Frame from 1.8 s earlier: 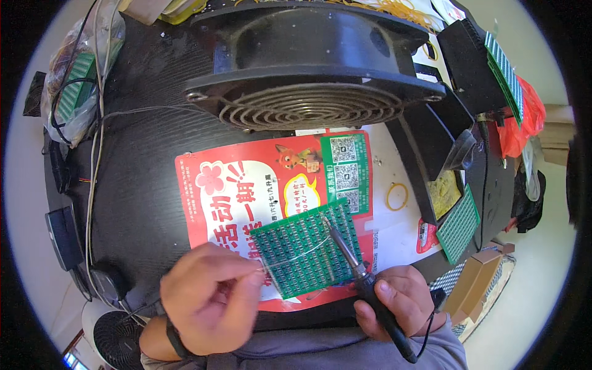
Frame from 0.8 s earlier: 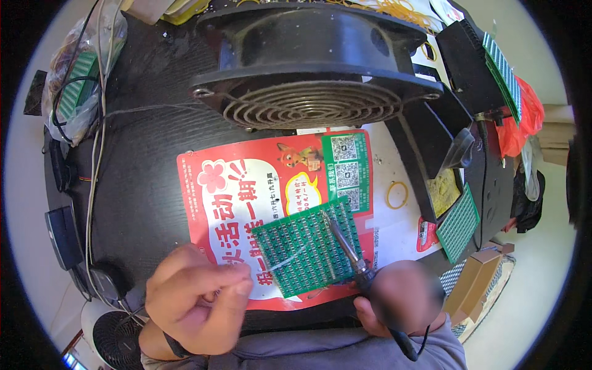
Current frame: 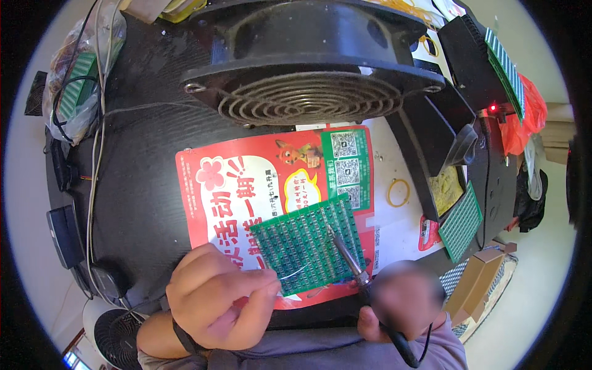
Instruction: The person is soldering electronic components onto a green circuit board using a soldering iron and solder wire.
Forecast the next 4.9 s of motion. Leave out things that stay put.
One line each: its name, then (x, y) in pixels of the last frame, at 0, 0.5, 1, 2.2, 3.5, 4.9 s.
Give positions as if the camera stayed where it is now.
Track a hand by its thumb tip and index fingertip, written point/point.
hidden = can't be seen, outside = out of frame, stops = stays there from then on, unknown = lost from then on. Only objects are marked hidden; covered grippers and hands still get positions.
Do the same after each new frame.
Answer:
thin silver solder wire: (291, 275) (293, 273) (295, 270) (299, 270) (306, 273) (310, 271)
left hand: (263, 284)/(264, 280) (260, 284)/(260, 280) (268, 280)/(269, 275) (267, 281)/(271, 274) (279, 285)/(281, 275) (284, 284)/(288, 277)
right hand: (360, 305)/(382, 294) (359, 304)/(379, 293) (359, 302)/(379, 293) (360, 308)/(379, 300) (360, 313)/(380, 305) (359, 314)/(381, 308)

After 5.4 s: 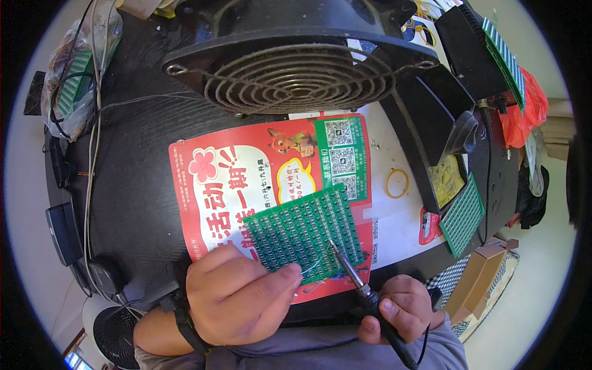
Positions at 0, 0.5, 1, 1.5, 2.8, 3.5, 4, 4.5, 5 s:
black-handled soldering iron: (371, 301) (372, 303) (373, 303) (370, 301) (391, 295) (375, 287) (381, 290) (374, 285) (374, 290)
thin silver solder wire: (311, 267) (312, 270) (316, 267) (318, 265) (310, 261) (309, 263) (314, 265) (307, 250) (313, 254)
left hand: (280, 282)/(288, 274) (280, 285)/(290, 274) (282, 285)/(293, 275) (283, 284)/(293, 272) (277, 276)/(277, 259) (274, 279)/(279, 270) (275, 277)/(280, 271) (272, 270)/(276, 263) (276, 272)/(282, 266)
right hand: (359, 314)/(381, 306) (359, 316)/(378, 309) (359, 316)/(378, 310) (360, 315)/(380, 308) (375, 321)/(406, 301) (359, 309)/(388, 290) (362, 310)/(391, 290) (357, 306)/(388, 283) (361, 308)/(385, 293)

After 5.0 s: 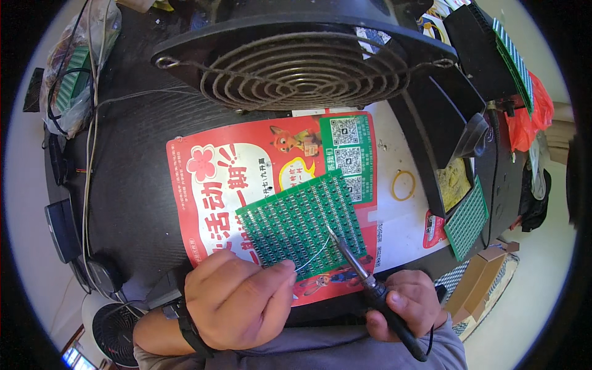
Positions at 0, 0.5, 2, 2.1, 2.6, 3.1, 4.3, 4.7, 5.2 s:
black-handled soldering iron: (376, 292) (377, 299) (378, 303) (379, 303) (379, 304) (379, 309) (380, 311) (376, 307) (380, 309)
thin silver solder wire: (314, 256) (319, 261) (318, 273) (319, 273) (322, 271) stops
left hand: (276, 274)/(282, 268) (283, 277)/(288, 274) (285, 288)/(287, 286) (286, 287)/(288, 284) (288, 287)/(294, 283) (292, 286)/(299, 277) (292, 289)/(304, 275) stops
right hand: (361, 310)/(387, 296) (364, 313)/(387, 304) (365, 320)/(385, 313) (365, 319)/(386, 312) (366, 320)/(386, 314) (368, 322)/(385, 317) (372, 326)/(390, 321) (364, 322)/(385, 316) (374, 326)/(393, 317)

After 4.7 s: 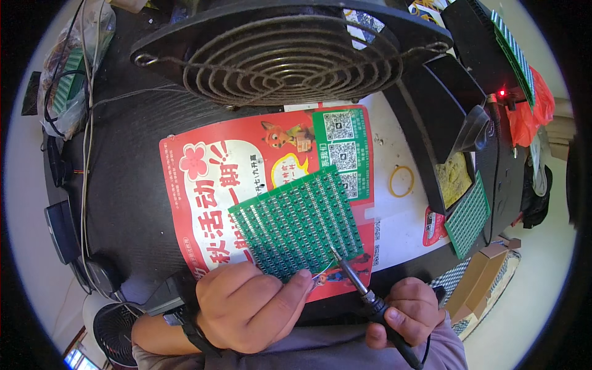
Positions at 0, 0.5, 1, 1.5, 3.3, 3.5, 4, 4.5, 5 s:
black-handled soldering iron: (376, 306) (380, 309) (385, 306) (388, 308) (408, 305) (443, 295) (479, 196) (491, 221) (400, 282)
thin silver solder wire: (323, 271) (323, 271) (324, 272) (323, 274) (312, 271) (253, 265) (180, 265) (259, 244) (270, 226)
left hand: (290, 285)/(301, 274) (291, 286)/(302, 275) (292, 286)/(301, 276) (285, 291)/(298, 277) (273, 280)/(280, 268) (231, 265)/(236, 259) (145, 272)/(135, 268) (241, 250)/(239, 236) (236, 245)/(237, 237)
right hand: (364, 321)/(385, 316) (373, 326)/(393, 317) (375, 322)/(397, 313) (390, 324)/(403, 310) (419, 325)/(425, 303) (460, 310)/(460, 282) (454, 201)/(490, 177) (462, 232)/(498, 213) (380, 310)/(414, 283)

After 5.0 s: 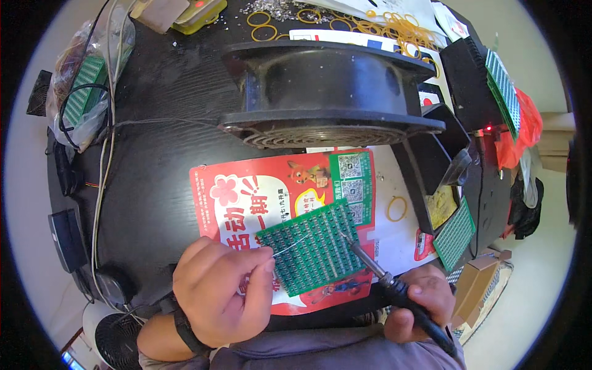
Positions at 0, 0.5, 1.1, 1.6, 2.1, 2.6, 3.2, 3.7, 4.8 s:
black-handled soldering iron: (396, 290) (403, 294) (405, 280) (387, 289) (381, 288) (379, 288) (379, 294) (377, 290) (374, 289)
thin silver solder wire: (290, 247) (317, 269) (323, 269) (310, 257) (310, 257) (315, 253) (319, 256) (299, 251) (311, 254)
green circuit board: (312, 248) (327, 250) (330, 260) stops
left hand: (259, 263)/(264, 257) (289, 276)/(290, 275) (294, 281)/(293, 276) (274, 273)/(279, 268) (274, 275)/(279, 270) (281, 271)/(284, 266) (278, 280)/(284, 266) (259, 265)/(260, 256) (273, 278)/(276, 271)
right hand: (380, 315)/(408, 291) (391, 319)/(422, 292) (371, 309)/(388, 294) (371, 310)/(410, 279) (367, 304)/(392, 282) (367, 304)/(388, 288) (367, 306)/(389, 294) (364, 306)/(386, 292) (362, 302)/(386, 292)

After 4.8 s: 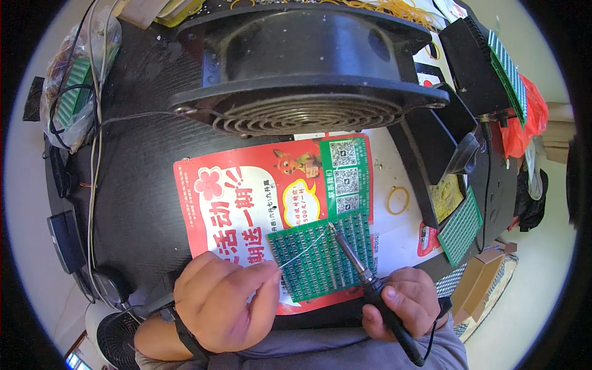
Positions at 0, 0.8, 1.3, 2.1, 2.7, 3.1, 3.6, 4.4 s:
black-handled soldering iron: (373, 288) (373, 301) (373, 302) (372, 303) (374, 307) (373, 307) (385, 306) (375, 294)
thin silver solder wire: (302, 252) (314, 257) (315, 259) (319, 261) (321, 263) (322, 264) (324, 278) (303, 271)
green circuit board: (322, 255) (322, 255) (322, 255) (322, 255) (322, 255) (322, 255) (320, 245) (319, 241)
left hand: (263, 277)/(264, 270) (277, 279)/(280, 273) (281, 282)/(284, 276) (286, 281)/(290, 271) unknown
right hand: (360, 302)/(385, 292) (360, 311)/(379, 306) (360, 314)/(379, 308) (359, 317)/(379, 314) (361, 318)/(381, 315) (364, 320)/(383, 316) (370, 322)/(396, 311) (365, 310)/(388, 299)

